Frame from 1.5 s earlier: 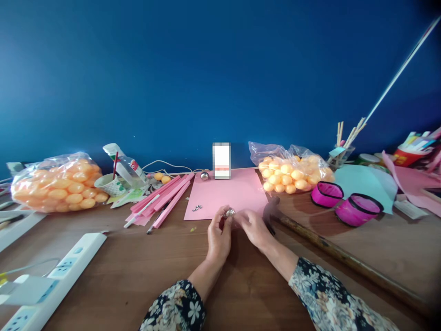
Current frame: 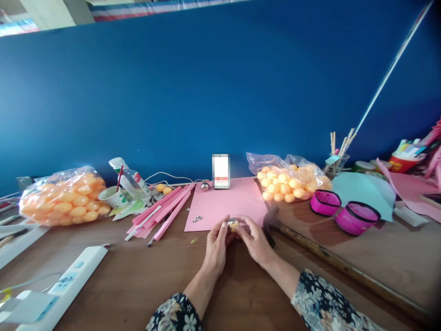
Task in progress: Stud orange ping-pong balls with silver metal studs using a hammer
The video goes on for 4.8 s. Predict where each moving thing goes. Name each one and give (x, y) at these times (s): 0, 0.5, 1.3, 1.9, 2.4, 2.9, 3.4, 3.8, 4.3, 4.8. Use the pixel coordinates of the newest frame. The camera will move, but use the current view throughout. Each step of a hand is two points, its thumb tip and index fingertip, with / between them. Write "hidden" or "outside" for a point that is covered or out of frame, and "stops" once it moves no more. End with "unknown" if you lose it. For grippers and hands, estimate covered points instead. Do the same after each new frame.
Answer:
orange ping-pong ball partly covered in silver studs: (233, 225) (233, 225) (234, 225) (234, 223) (233, 224) (233, 228) (221, 230) (224, 230) (228, 233) (228, 228)
left hand: (226, 224)/(228, 215) (229, 224)/(229, 216) (230, 224)/(231, 218) (229, 224)/(230, 216) (230, 225)/(230, 216) (229, 225)/(229, 215) (225, 222)/(226, 221) (228, 225)/(231, 229) (224, 224)/(231, 223) (223, 224)/(227, 215)
right hand: (237, 225)/(234, 218) (236, 227)/(233, 219) (235, 229)/(233, 218) (236, 226)/(233, 218) (235, 227)/(233, 218) (233, 233)/(233, 222) (232, 236)/(231, 223) (236, 230)/(230, 225) (234, 231)/(228, 221) (232, 230)/(229, 221)

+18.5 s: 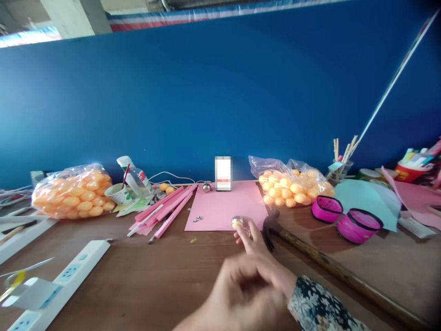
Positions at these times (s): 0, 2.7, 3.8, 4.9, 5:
orange ping-pong ball partly covered in silver studs: (237, 222) (219, 227) (211, 220) (224, 220) (223, 220)

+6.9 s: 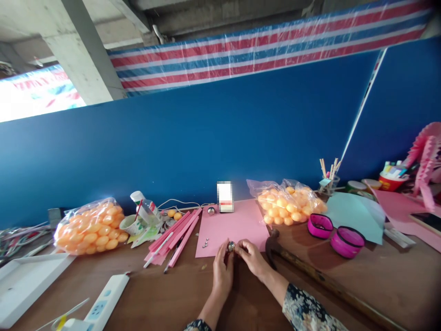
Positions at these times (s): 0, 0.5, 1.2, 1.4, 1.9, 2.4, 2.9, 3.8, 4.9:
right hand: (236, 245)/(237, 251) (235, 246)/(237, 251) (236, 245)/(236, 251) (235, 246)/(237, 251) (235, 246)/(236, 251) (235, 246)/(235, 251) (235, 245)/(236, 251) (236, 245)/(236, 245) (242, 256)/(237, 248)

